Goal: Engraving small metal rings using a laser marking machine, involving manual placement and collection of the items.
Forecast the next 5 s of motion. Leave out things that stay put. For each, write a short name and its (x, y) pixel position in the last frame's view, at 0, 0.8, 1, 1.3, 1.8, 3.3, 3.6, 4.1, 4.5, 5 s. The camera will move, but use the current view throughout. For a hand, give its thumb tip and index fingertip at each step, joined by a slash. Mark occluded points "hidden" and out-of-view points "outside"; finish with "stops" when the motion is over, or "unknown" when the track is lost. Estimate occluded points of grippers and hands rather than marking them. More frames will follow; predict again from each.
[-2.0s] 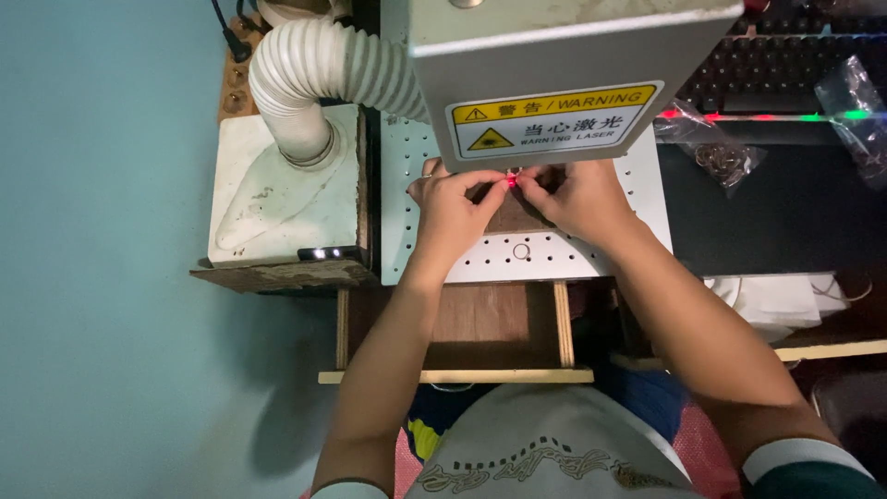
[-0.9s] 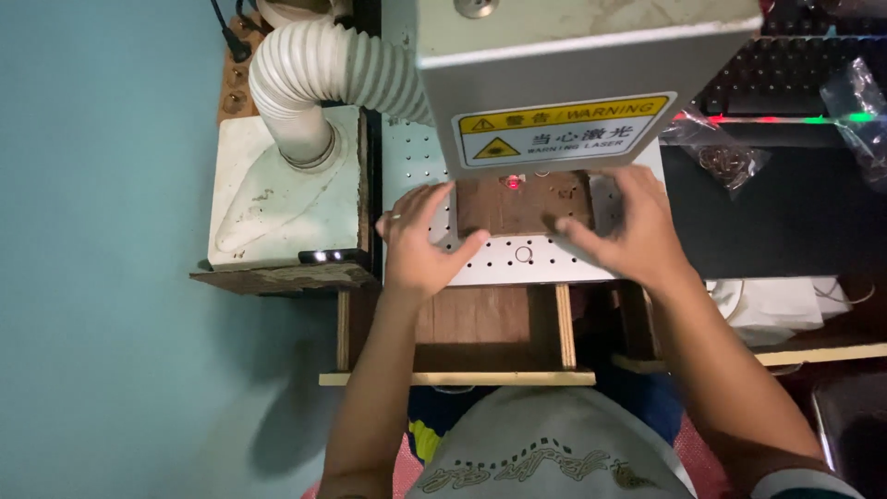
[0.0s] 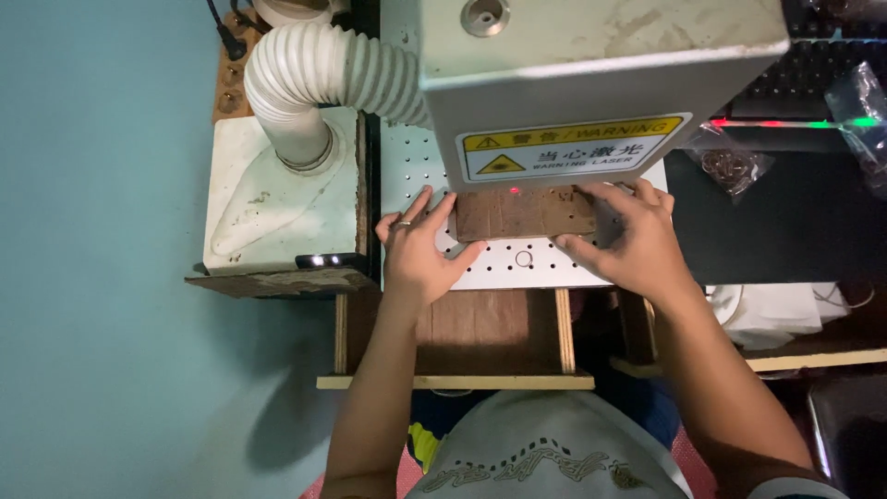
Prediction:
small metal ring: (523, 259) (523, 259) (523, 259) (523, 259) (523, 259) (520, 260) (541, 280) (539, 275) (532, 219) (515, 189)
left hand: (478, 249)/(449, 197) (480, 248)/(451, 196) (480, 248)/(451, 198) (480, 252)/(449, 195) (483, 253)/(447, 194) (505, 266)/(513, 265) (537, 289)/(538, 285) (530, 276)/(532, 271) (514, 240)/(508, 222) (508, 197)/(501, 182)
right hand: (569, 246)/(582, 195) (571, 244)/(585, 193) (571, 245)/(586, 195) (569, 245)/(585, 188) (593, 213)/(614, 166) (549, 277)/(547, 258) (544, 279)/(549, 275) (537, 272)/(545, 266) (541, 224)/(538, 216) (527, 188)/(532, 184)

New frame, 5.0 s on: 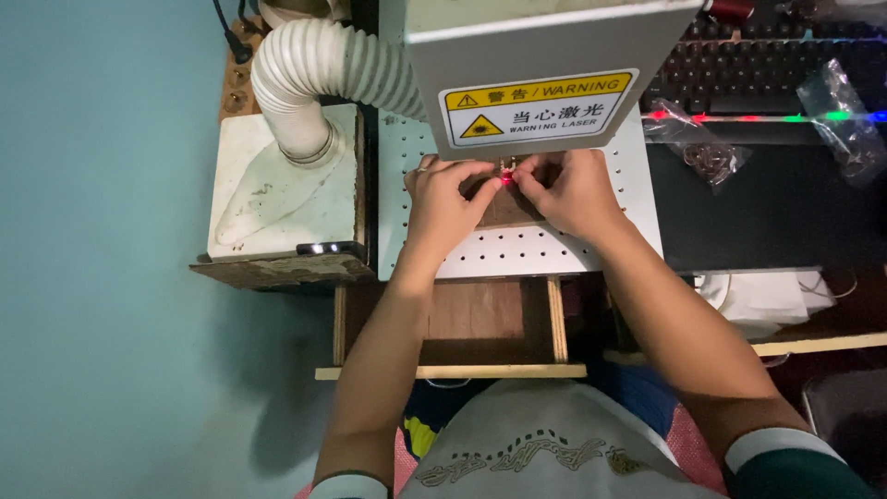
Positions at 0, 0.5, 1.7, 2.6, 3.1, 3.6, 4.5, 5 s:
left hand: (499, 184)/(492, 171) (498, 179)/(498, 171) (477, 240)/(443, 182) (483, 187)/(455, 176) (492, 200)/(472, 173) (496, 196)/(481, 172) (500, 180)/(503, 174) (504, 180)/(503, 164)
right hand: (517, 176)/(522, 173) (518, 173)/(520, 169) (549, 231)/(564, 174) (520, 173)/(527, 174) (506, 166)/(506, 168) (510, 177)/(501, 166) (520, 159)/(516, 161) (521, 148)/(516, 146)

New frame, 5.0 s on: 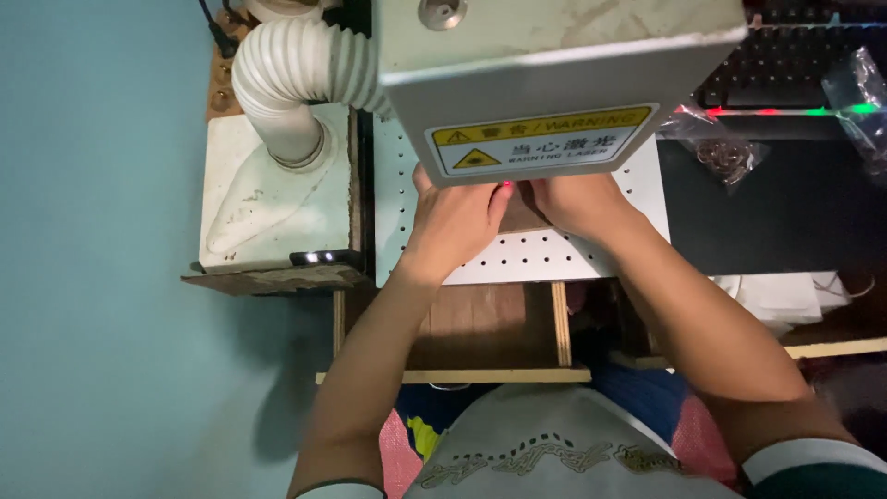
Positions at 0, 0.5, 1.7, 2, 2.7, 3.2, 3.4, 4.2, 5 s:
left hand: (506, 186)/(505, 168) (491, 182)/(496, 178) (496, 193)/(492, 183) (499, 192)/(494, 182) (496, 191)/(494, 184) (481, 199)/(464, 174) (479, 245)/(438, 185) (475, 236)/(443, 182) (475, 238)/(444, 183)
right hand: (524, 151)/(519, 148) (523, 148)/(516, 140) (526, 181)/(530, 174) (519, 180)/(535, 178) (519, 180)/(525, 178) (538, 178)/(568, 163) (554, 229)/(580, 175) (555, 236)/(573, 182) (555, 237)/(573, 184)

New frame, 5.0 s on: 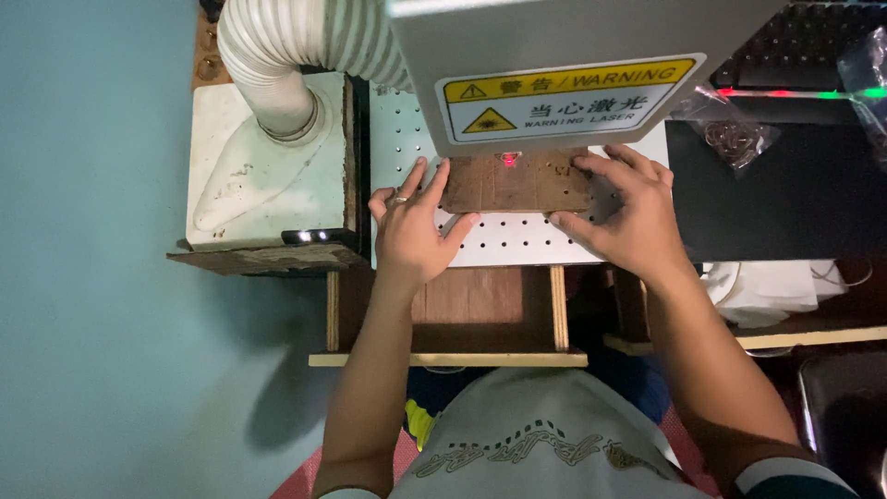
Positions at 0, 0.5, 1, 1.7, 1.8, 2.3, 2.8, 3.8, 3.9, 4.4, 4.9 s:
small clear plastic bag: (725, 129) (725, 129) (725, 129) (725, 129) (725, 129) (725, 129) (725, 129) (718, 118) (715, 126) (639, 210) (508, 258)
large bunch of metal rings: (733, 137) (733, 137) (733, 137) (733, 137) (733, 137) (733, 137) (733, 137) (738, 141) (744, 156) (669, 232) (531, 266)
left hand: (474, 219)/(444, 162) (472, 218)/(442, 165) (474, 218)/(444, 164) (476, 220)/(442, 163) (475, 221)/(439, 164) (477, 221)/(438, 163) (478, 220)/(459, 161) (465, 214)/(433, 177) (460, 213)/(431, 178) (537, 289)/(491, 230) (447, 244)/(462, 228)
right hand: (558, 220)/(579, 164) (558, 219)/(578, 164) (559, 221)/(579, 166) (557, 224)/(579, 165) (559, 223)/(582, 162) (563, 216)/(602, 145) (531, 150)/(533, 125) (714, 160)/(741, 122) (718, 161)/(744, 142) (615, 244)/(663, 202) (558, 305)/(584, 242)

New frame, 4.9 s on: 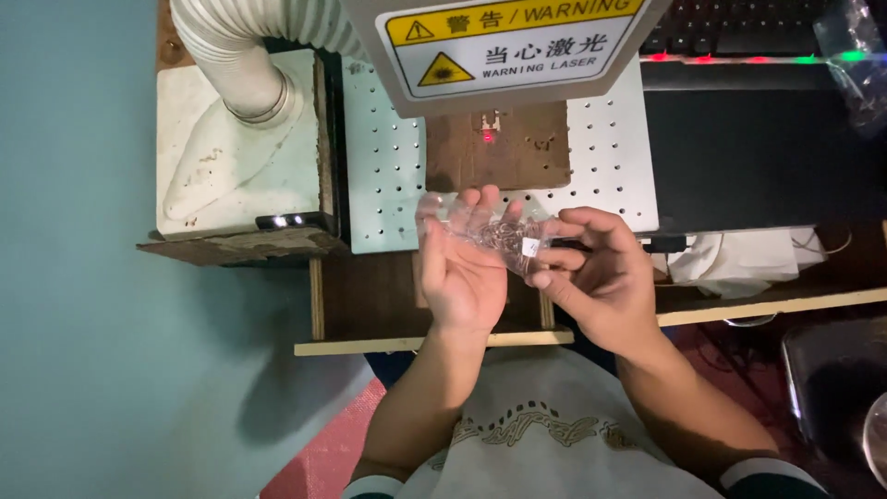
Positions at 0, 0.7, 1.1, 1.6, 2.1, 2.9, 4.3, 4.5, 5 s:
small clear plastic bag: (488, 233) (461, 249) (458, 256) (499, 258) (519, 244) (510, 247) (524, 255) (516, 260) (524, 259)
large bunch of metal rings: (511, 240) (486, 249) (487, 257) (525, 254) (529, 242) (523, 246) (511, 267) (506, 268) (505, 282)
left hand: (425, 221)/(440, 204) (367, 256)/(413, 218) (377, 265)/(422, 239) (391, 252)/(449, 228) (450, 233)/(494, 218) (454, 226)/(494, 218) (476, 237)/(523, 232) (477, 237)/(512, 232) (493, 240)/(515, 250)
right hand: (540, 279)/(565, 214) (498, 272)/(507, 265) (498, 278)/(509, 264) (545, 255)/(549, 261) (558, 232)/(556, 235) (551, 234)/(549, 246) (568, 246)/(580, 205) (557, 265)/(571, 225) (577, 257)/(596, 226)

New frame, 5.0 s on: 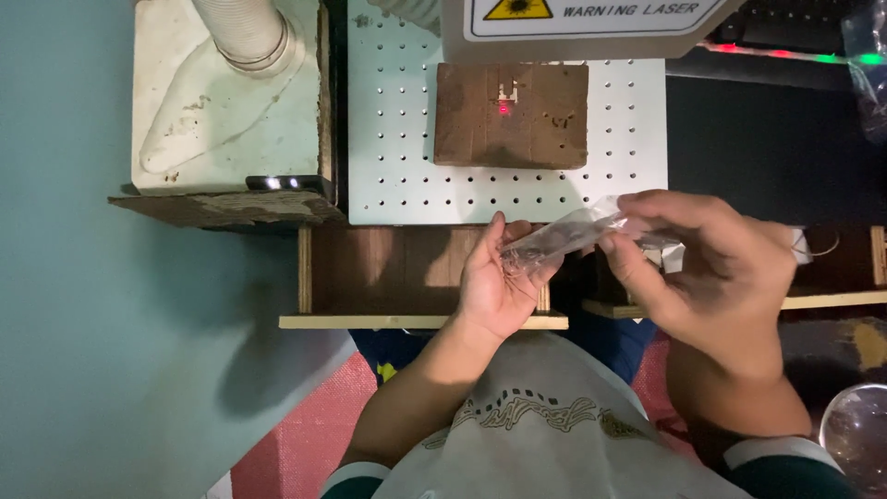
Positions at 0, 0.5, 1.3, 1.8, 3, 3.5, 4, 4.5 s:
small clear plastic bag: (561, 236) (749, 105) (754, 63) stops
large bunch of metal rings: (516, 262) (509, 255) (506, 242) (500, 247) (502, 230) (499, 233) (479, 246) (500, 252)
left hand: (500, 218)/(524, 230) (489, 226)/(505, 234) (475, 213)/(510, 201) (479, 213)/(509, 199) (484, 189)/(516, 197) (484, 203)/(508, 195) (462, 217)/(482, 201) (484, 223)/(504, 206)
right hand: (605, 239)/(629, 208) (788, 109)/(828, 101) (596, 165)/(614, 143) (524, 237)/(520, 230) (521, 235)/(500, 208) (529, 217)/(516, 196) (545, 195)/(549, 174) (556, 189)/(559, 180)

